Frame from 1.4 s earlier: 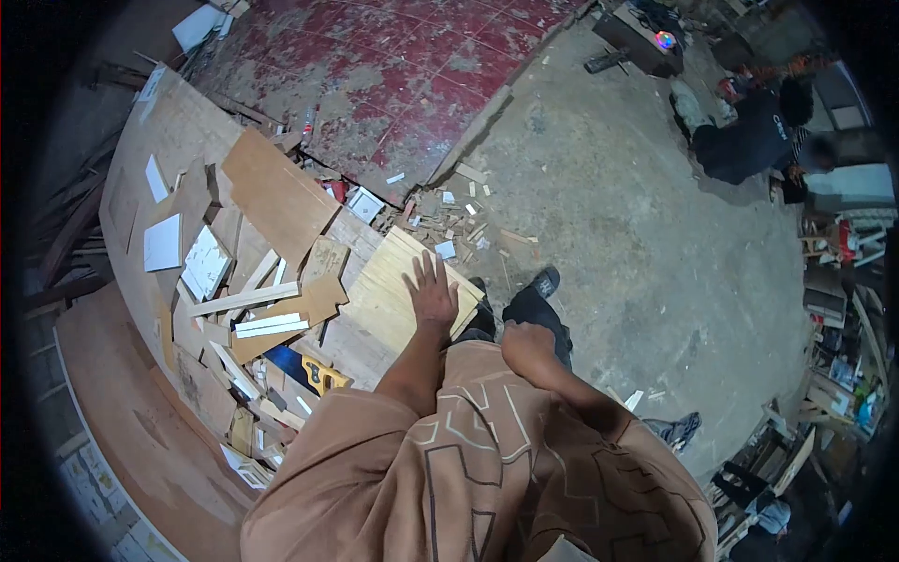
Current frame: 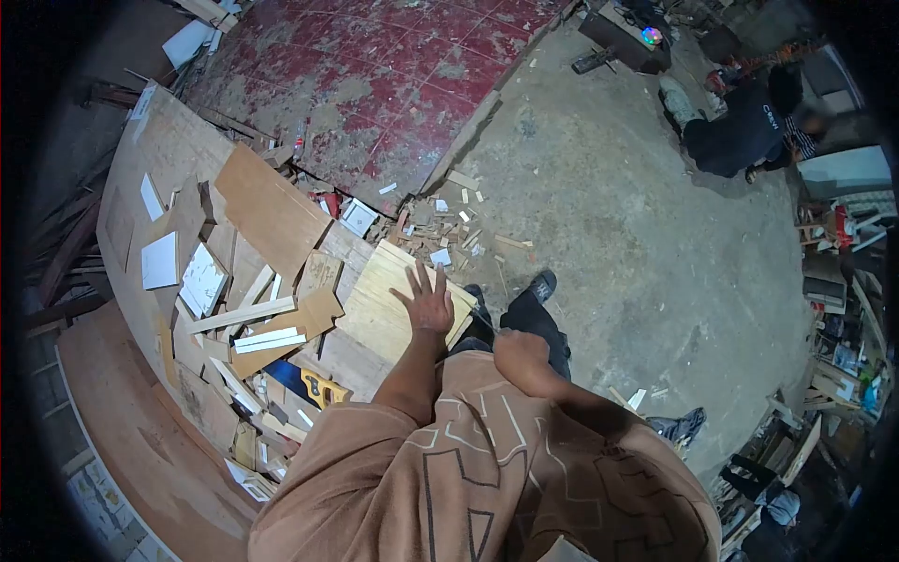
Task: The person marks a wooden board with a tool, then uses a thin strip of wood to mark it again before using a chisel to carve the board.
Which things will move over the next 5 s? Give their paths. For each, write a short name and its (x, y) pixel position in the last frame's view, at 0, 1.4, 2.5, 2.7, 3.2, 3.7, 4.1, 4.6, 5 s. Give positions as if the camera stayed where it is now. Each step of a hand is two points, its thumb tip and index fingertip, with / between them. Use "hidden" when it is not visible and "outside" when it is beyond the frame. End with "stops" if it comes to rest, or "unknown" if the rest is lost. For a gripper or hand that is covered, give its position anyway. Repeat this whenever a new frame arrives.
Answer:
thin black-handled saw: (492, 327) (486, 323) (494, 326) (480, 313) (485, 318) (486, 318) (493, 322) (476, 307) (473, 301)
left hand: (447, 293)/(433, 265) (458, 290)/(455, 281) (458, 288)/(452, 279) unknown
right hand: (505, 345)/(509, 345) (502, 343)/(504, 344) (510, 343)/(513, 346) (493, 327)/(495, 331) (500, 337)/(502, 336) (501, 338)/(504, 340) (514, 346)/(516, 349) (484, 319)/(486, 319) (482, 315)/(483, 316)

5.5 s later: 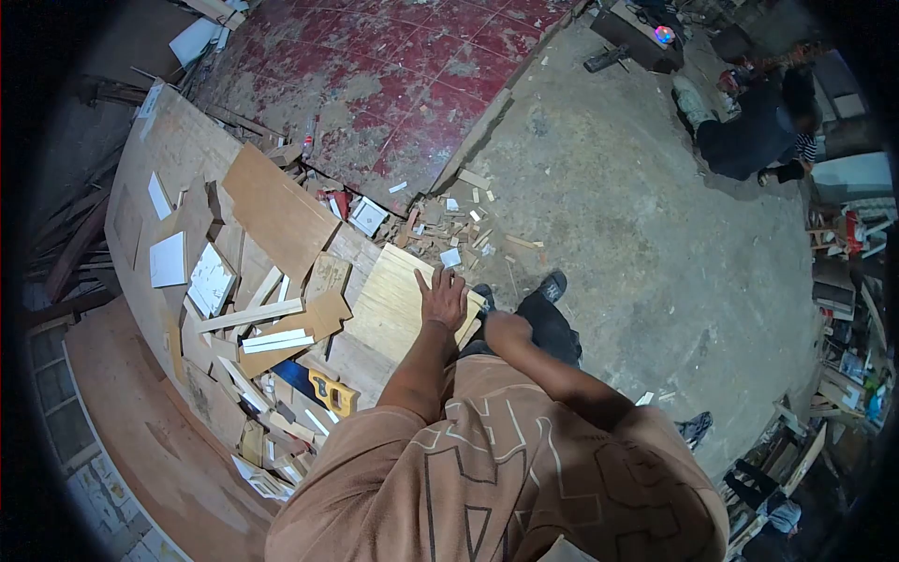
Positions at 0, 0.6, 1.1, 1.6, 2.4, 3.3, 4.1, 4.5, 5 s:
right hand: (495, 326)/(496, 328) (499, 323)/(501, 323) (491, 328)/(493, 330) (491, 320)/(493, 316) (492, 318)/(494, 317) (512, 326)/(514, 326) (491, 322)/(493, 323) (484, 317)/(485, 319) (503, 327)/(506, 330)

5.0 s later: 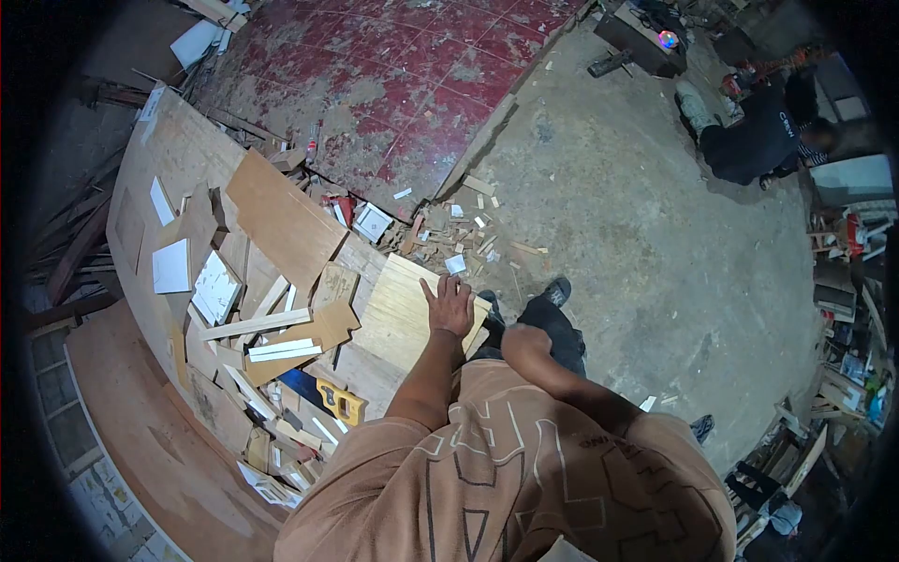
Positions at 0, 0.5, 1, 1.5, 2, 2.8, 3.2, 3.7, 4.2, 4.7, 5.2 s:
thin black-handled saw: (500, 325) (504, 329) (504, 330) (499, 320) (497, 326) (485, 308) (487, 305) (488, 308) (496, 321) (551, 287) (514, 240)
thin pale wood strip: hidden hidden hidden hidden hidden hidden hidden hidden (415, 270) (433, 268) (438, 288)
left hand: (472, 297)/(466, 289) (472, 298)/(467, 287) (472, 297)/(465, 289) (471, 294)/(465, 287) (480, 301)/(474, 293) (478, 299)/(473, 291) (478, 299)/(472, 291) (479, 299)/(474, 291) (479, 294)/(473, 287) (484, 296)/(478, 286) (478, 262)/(469, 259)
right hand: (511, 338)/(514, 340) (520, 346)/(523, 347) (521, 346)/(521, 348) (510, 332)/(511, 333) (506, 344)/(509, 346) (492, 322)/(494, 323) (492, 318)/(494, 320) (490, 318)/(490, 319) (507, 325)/(507, 329) (563, 308)/(566, 302) (539, 280)/(550, 271)

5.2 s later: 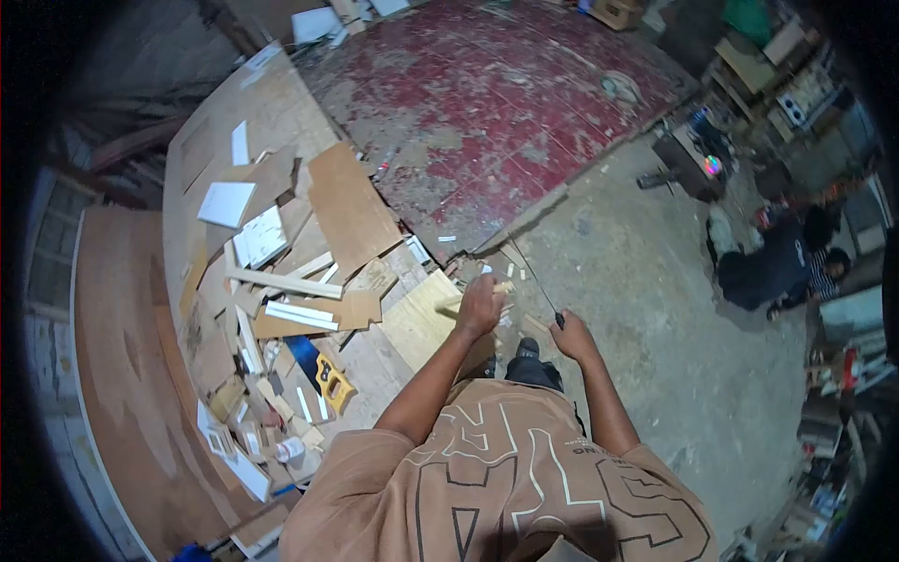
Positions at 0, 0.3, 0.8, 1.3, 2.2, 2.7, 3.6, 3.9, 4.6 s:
pale square wooden board: (426, 322) (426, 322) (426, 322) (426, 322) (426, 322) (426, 322) (437, 334) (446, 332) (457, 316)
thin black-handled saw: (539, 287) (485, 273) (442, 277) (443, 249) (377, 282) (432, 274) (477, 306) (498, 310) (529, 300)
thin pale wood strip: (472, 296) (452, 304) (425, 337) (458, 359) (303, 324) (297, 317) stops
left hand: (509, 289)/(501, 286) (393, 278)/(414, 275) (362, 348)/(371, 337) (433, 403)/(436, 393) (331, 331)/(335, 337) (324, 322)/(321, 330) (418, 356)/(398, 358) (421, 342)/(420, 337) (439, 325)/(438, 323)
right hand: (550, 324)/(560, 321) (509, 317)/(517, 314) (479, 324)/(487, 322) (462, 286)/(467, 291) (403, 320)/(409, 326) (448, 314)/(450, 319) (492, 342)/(494, 337) (511, 341)/(511, 337) (527, 323)/(527, 320)

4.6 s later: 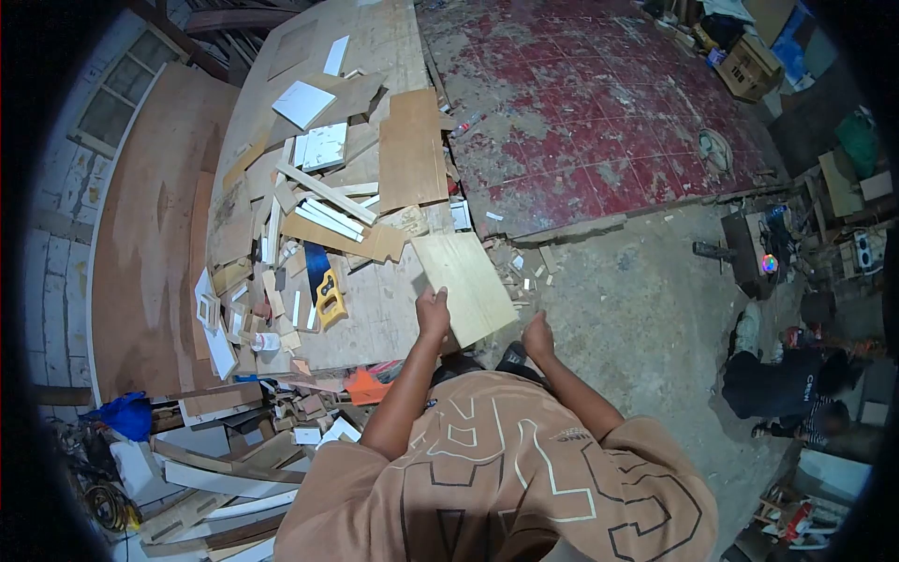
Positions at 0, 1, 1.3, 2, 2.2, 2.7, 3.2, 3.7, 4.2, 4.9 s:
pale square wooden board: (465, 288) (430, 311) (425, 307) (435, 302) (437, 301) (438, 300) (441, 298) (439, 295) stops
thin black-handled saw: (538, 303) (489, 290) (483, 300) (492, 308) (494, 302) (497, 299) (487, 302) (489, 306) (498, 296) (465, 279)
left hand: (444, 289)/(445, 286) (394, 325)/(381, 319) (404, 300)/(393, 277) (448, 280)/(443, 256) (450, 278)/(444, 255) (460, 283)/(449, 253) (460, 283)/(448, 250) (461, 282)/(448, 248) (461, 277)/(452, 246) (458, 267)/(452, 242)
right hand: (526, 324)/(528, 321) (490, 325)/(491, 322) (472, 336)/(478, 333) (475, 341)/(480, 340) (482, 338)/(486, 337) (482, 337)/(487, 332) (480, 340)/(484, 333) (479, 340)/(483, 335) (493, 336)/(495, 334) (465, 304)/(473, 302)

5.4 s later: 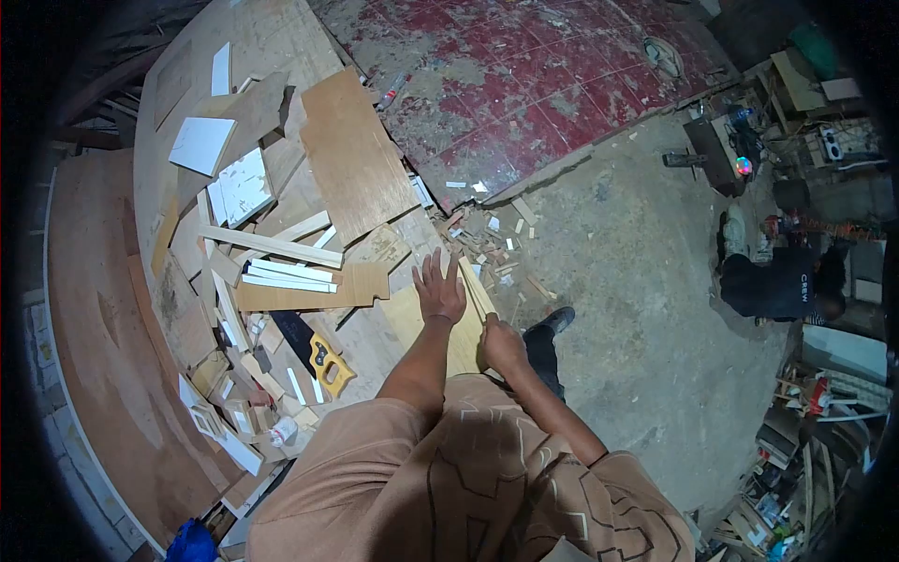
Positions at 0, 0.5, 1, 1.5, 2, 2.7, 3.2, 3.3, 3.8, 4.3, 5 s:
thin black-handled saw: (475, 299) (475, 299) (475, 300) (473, 301) (471, 301) (464, 276) (465, 279) (466, 282) (483, 319) (466, 283) (482, 323)
right hand: (486, 329)/(492, 326) (486, 326)/(492, 322) (485, 325)/(491, 324) (487, 323)/(490, 324) (482, 322)/(487, 324) (463, 287)/(475, 294) (465, 293)/(476, 298) (473, 303)/(479, 304) (502, 348)/(505, 348) (472, 299)/(479, 299) (504, 359)/(508, 357)

